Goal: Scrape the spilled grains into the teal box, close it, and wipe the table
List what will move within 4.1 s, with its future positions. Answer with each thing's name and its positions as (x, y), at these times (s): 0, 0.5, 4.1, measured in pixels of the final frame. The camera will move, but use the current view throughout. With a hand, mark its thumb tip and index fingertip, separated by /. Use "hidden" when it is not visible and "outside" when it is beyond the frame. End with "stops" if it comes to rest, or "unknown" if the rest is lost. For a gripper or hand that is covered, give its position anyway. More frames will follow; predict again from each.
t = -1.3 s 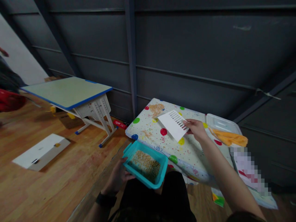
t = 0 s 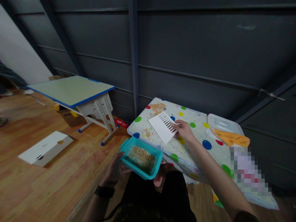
white slotted scraper: (163, 126) (155, 135) (154, 133)
right hand: (171, 124)/(173, 126) (162, 129)/(163, 131) (162, 126)/(160, 127)

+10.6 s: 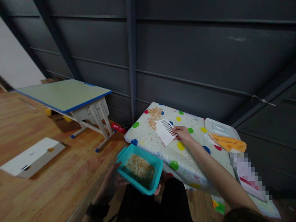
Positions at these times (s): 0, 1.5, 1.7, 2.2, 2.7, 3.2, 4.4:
teal plastic box: (140, 169) (135, 166) (134, 165) (134, 164) (135, 166) (136, 167) (138, 167)
white slotted scraper: (166, 131) (159, 121) (157, 125) (151, 141) (154, 133) (165, 130) (151, 145)
left hand: (122, 165)/(123, 161) (116, 162)/(120, 158) (114, 161)/(118, 158) (114, 158)/(119, 157) unknown
right hand: (172, 129)/(170, 130) (166, 118)/(165, 119) (163, 121)/(162, 122) (158, 135)/(156, 137) (161, 127)/(159, 129) (174, 126)/(172, 126) (159, 134)/(157, 137)

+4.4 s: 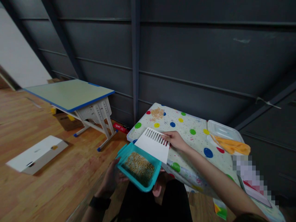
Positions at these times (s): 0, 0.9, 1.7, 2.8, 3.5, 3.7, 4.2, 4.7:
white slotted scraper: (153, 145) (163, 118) (166, 135) (161, 114) (150, 107) (149, 110) (151, 115) (155, 116)
right hand: (162, 135)/(159, 137) (169, 114)/(167, 114) (172, 129)/(171, 130) (167, 110)/(167, 110) (156, 102)/(155, 101) (153, 104)/(152, 104) (155, 109)/(153, 109) (160, 110)/(158, 110)

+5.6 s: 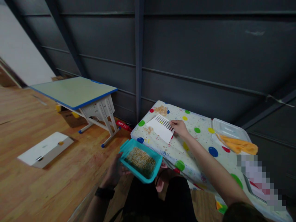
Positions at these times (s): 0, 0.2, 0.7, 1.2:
white slotted scraper: (161, 128) (158, 134) (156, 138) (153, 130)
left hand: (123, 154)/(128, 153) (123, 154)/(127, 154) (124, 154)/(129, 154) (118, 152)/(122, 151)
right hand: (170, 123)/(168, 124) (167, 128)/(164, 130) (165, 132)/(162, 134) (161, 124)/(160, 126)

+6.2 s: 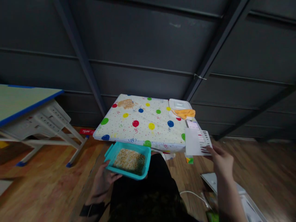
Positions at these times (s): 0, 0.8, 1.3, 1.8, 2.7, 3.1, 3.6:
teal plastic box: (129, 160) (128, 159) (122, 158) (116, 158) (124, 156) stops
white slotted scraper: (198, 142) (152, 140) (142, 127) (113, 119) (143, 101) (136, 111) (130, 130)
right hand: (206, 145)/(208, 145) (160, 139)/(159, 138) (149, 122)/(147, 121) (128, 119)/(119, 117) (154, 100)/(153, 98) (150, 113)/(142, 110) (149, 131)/(139, 129)

